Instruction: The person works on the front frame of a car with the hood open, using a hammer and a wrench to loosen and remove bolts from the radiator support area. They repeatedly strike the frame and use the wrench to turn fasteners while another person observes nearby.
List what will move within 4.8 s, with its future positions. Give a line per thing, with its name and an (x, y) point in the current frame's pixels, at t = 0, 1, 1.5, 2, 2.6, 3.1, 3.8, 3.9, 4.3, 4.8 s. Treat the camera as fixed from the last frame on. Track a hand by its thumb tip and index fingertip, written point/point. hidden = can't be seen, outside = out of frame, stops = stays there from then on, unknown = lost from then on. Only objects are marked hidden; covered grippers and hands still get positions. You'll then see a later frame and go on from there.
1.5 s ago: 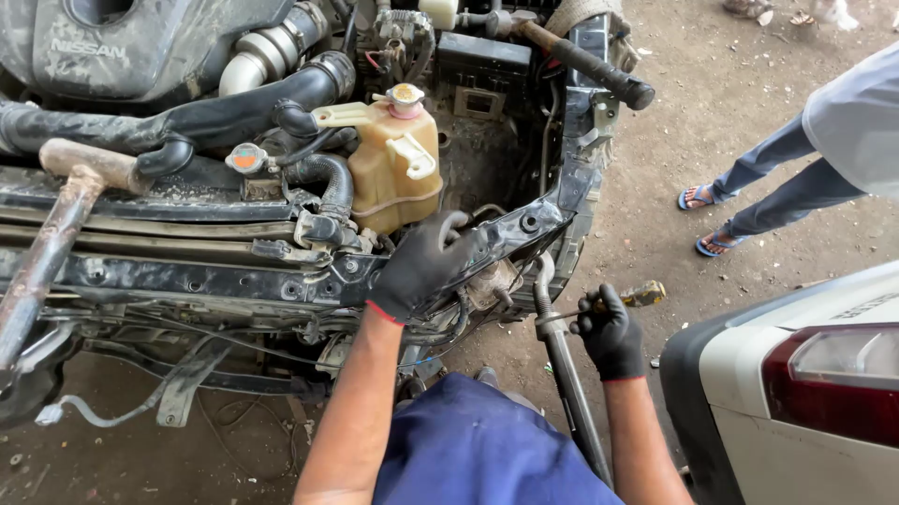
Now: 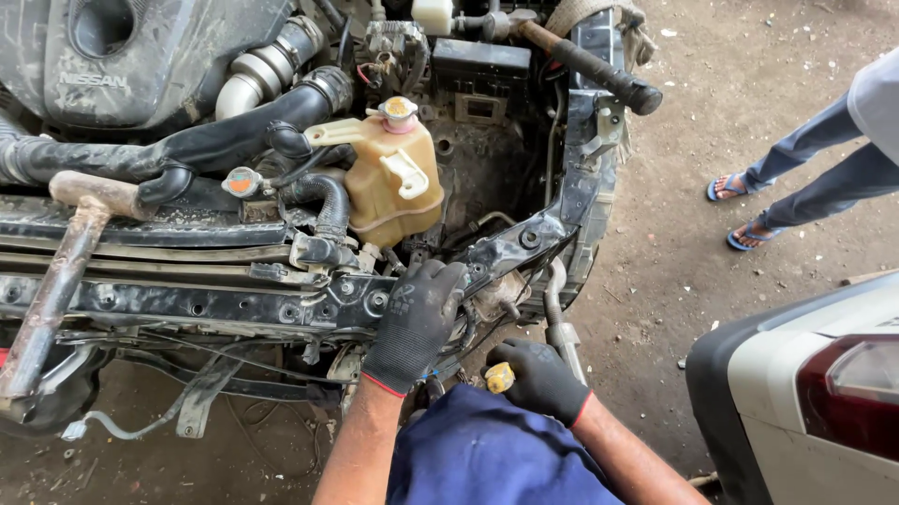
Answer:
yellow-handled screwdriver: (499, 376) (457, 376) (460, 374) (445, 363) (448, 336) (564, 257) (570, 314) (504, 355) (453, 354) (441, 328)
left hand: (464, 284)/(459, 272) (472, 288)/(439, 262) (452, 279)/(467, 252) (449, 285)/(459, 265) (477, 233)/(479, 229) (490, 231)/(489, 219) (480, 226)/(485, 223) (480, 226)/(485, 222) (475, 231)/(480, 223) (467, 233)/(474, 228)
right hand: (497, 379)/(494, 365) (464, 379)/(455, 363) (472, 367)/(469, 355) (453, 354)/(453, 349) (461, 337)/(463, 332) (529, 255)/(527, 279) (545, 311)/(538, 302) (494, 366)/(489, 337) (450, 359)/(447, 352) (454, 330)/(455, 322)

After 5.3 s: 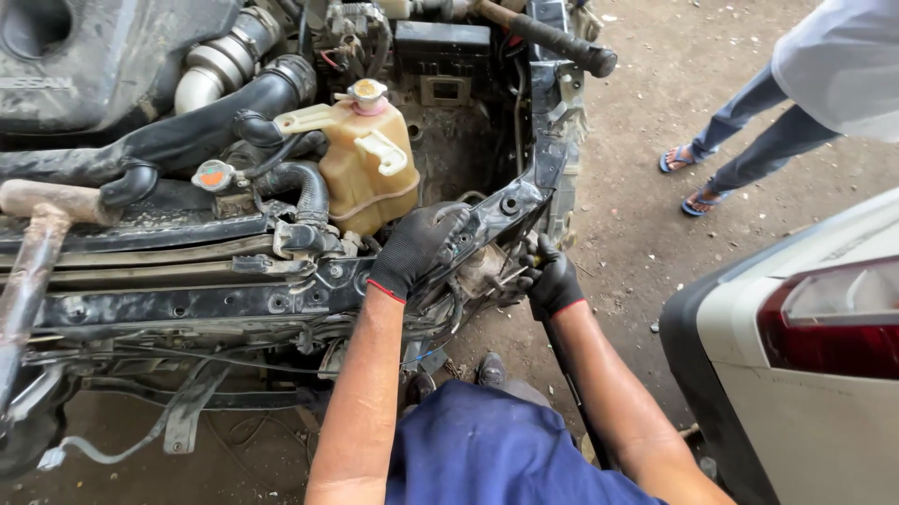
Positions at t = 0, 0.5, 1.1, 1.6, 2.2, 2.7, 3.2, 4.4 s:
yellow-handled screwdriver: (528, 267) (567, 281) (466, 352) (460, 336) (534, 258) (557, 283) (561, 370) (455, 297)
left hand: (461, 222)/(467, 211) (464, 203)/(474, 210) (455, 195)/(472, 214) (456, 199)/(474, 212) (459, 210)/(466, 209) (490, 212)/(483, 215) (495, 233)/(483, 240) (500, 227)/(492, 226)
right hand: (539, 236)/(531, 251) (536, 279)/(532, 287) (472, 350)/(468, 341) (471, 327)/(462, 317) (549, 235)/(540, 247) (544, 296)/(539, 291) (595, 422)/(551, 336) (446, 321)/(461, 293)

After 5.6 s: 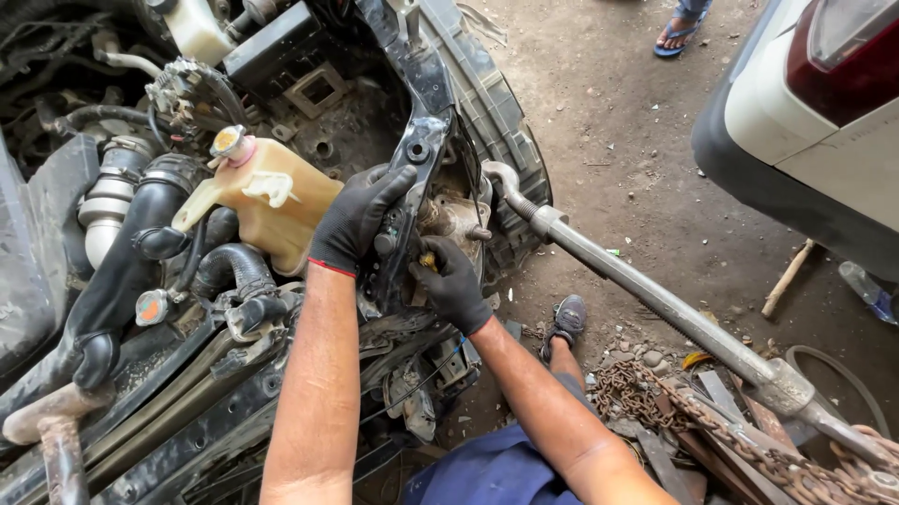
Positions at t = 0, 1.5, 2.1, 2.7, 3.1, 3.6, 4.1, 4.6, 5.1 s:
yellow-handled screwdriver: (426, 258) (432, 219) (426, 229) (419, 243) (426, 224) (471, 243) (350, 133) (346, 212) (364, 207)
left hand: (411, 169)/(419, 182) (404, 166)/(409, 182) (419, 170)/(412, 191) (412, 169)/(417, 175) (413, 165)/(426, 162) (399, 141)/(407, 163) (374, 192)/(350, 185) (297, 473)/(329, 420) (416, 318)/(409, 294)
right hand: (413, 269)/(417, 245) (429, 215)/(440, 232) (422, 222)/(425, 245) (421, 225)/(430, 252) (430, 226)/(438, 241) (476, 240)/(474, 265) (339, 123)/(337, 140) (335, 201)/(344, 215) (448, 232)/(454, 232)

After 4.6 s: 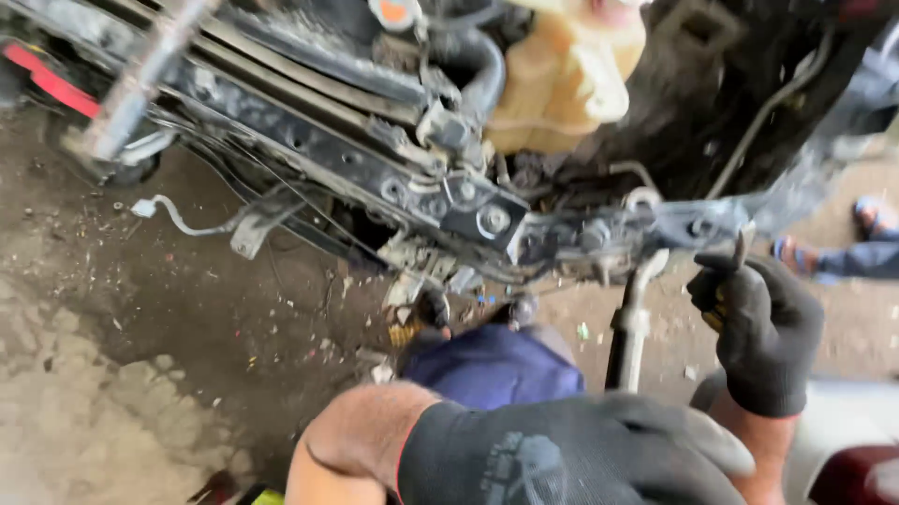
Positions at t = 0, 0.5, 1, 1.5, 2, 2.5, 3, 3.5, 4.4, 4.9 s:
yellow-handled screwdriver: (730, 278) (684, 241) (654, 217) (632, 200) stops
rusty metal bottle jack: (612, 252) (612, 252) (612, 252) (623, 282) (612, 278) (616, 281) (619, 275) (615, 278) (613, 273) (623, 288)
left hand: outside (617, 369)/(624, 338) (618, 360)/(612, 332) (619, 300)/(627, 274) (596, 295)/(615, 277) (607, 293)/(620, 264) (626, 286)/(643, 255) (598, 262)/(627, 248) (599, 264)/(624, 244) (653, 300)/(645, 259)
right hand: (746, 268)/(709, 261) (650, 291)/(647, 292) (619, 273)/(617, 260) (660, 306)/(668, 308) (634, 308)/(622, 326) (630, 310)/(610, 320) (631, 312)/(618, 325) (629, 319)/(637, 333) (620, 313)/(624, 328) (636, 319)/(617, 331)

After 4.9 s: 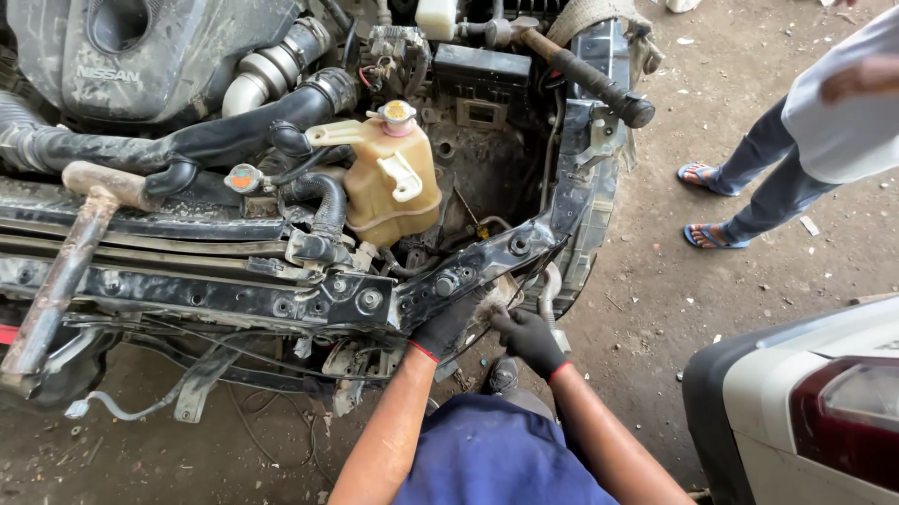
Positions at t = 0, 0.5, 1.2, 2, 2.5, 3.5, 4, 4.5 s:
rusty metal bottle jack: (493, 289) (491, 286) (487, 287) (485, 281) (475, 288) (460, 250) (490, 227) (459, 244)
left hand: (488, 285)/(474, 256) (479, 280)/(470, 253) (476, 282)/(469, 255) (473, 268)/(475, 250) (462, 273)/(463, 257) (456, 314)/(453, 294) (465, 342)/(458, 311) (491, 333)/(483, 302)
right hand: (500, 308)/(491, 325) (498, 305)/(491, 323) (493, 303)/(495, 320) (496, 299)/(478, 316) (494, 292)/(495, 305) (457, 269)/(460, 269) (461, 263)/(463, 259) (428, 265)/(426, 253)

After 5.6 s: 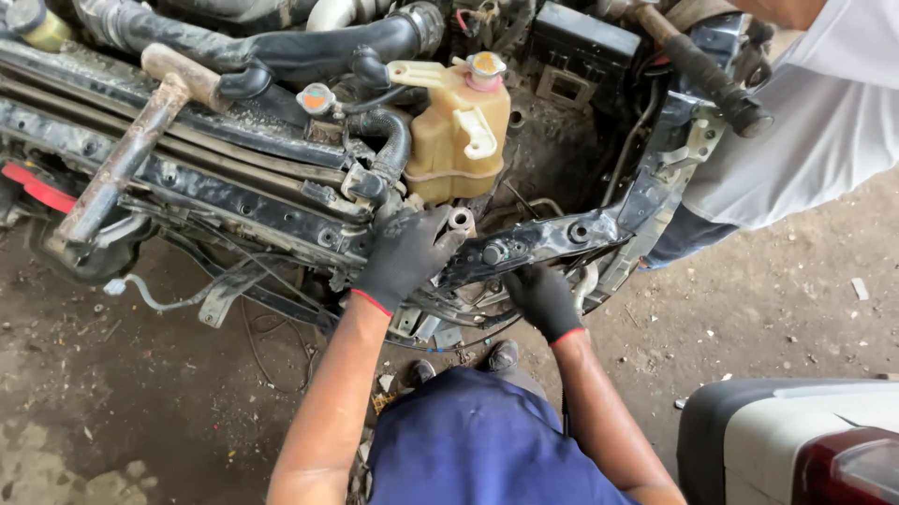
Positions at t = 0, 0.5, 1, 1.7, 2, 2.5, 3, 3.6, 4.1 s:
rusty metal bottle jack: (482, 267) (477, 270) (485, 270) (485, 272) (486, 275) (486, 272) (488, 273) (498, 270) (507, 269)
left hand: (461, 233)/(446, 211) (481, 230)/(462, 220) (486, 228)/(480, 224) (483, 228)/(488, 218) (480, 227)/(483, 220) (487, 223)/(479, 230) (489, 223)/(482, 229) (499, 224)/(486, 227) (508, 222)/(494, 225)
right hand: (504, 276)/(512, 272) (490, 284)/(478, 305) (508, 276)/(489, 294) (494, 299)/(504, 304) (505, 292)/(494, 306) (504, 292)/(497, 308) (503, 288)/(492, 305) (506, 289)/(502, 299) (516, 294)/(499, 298)

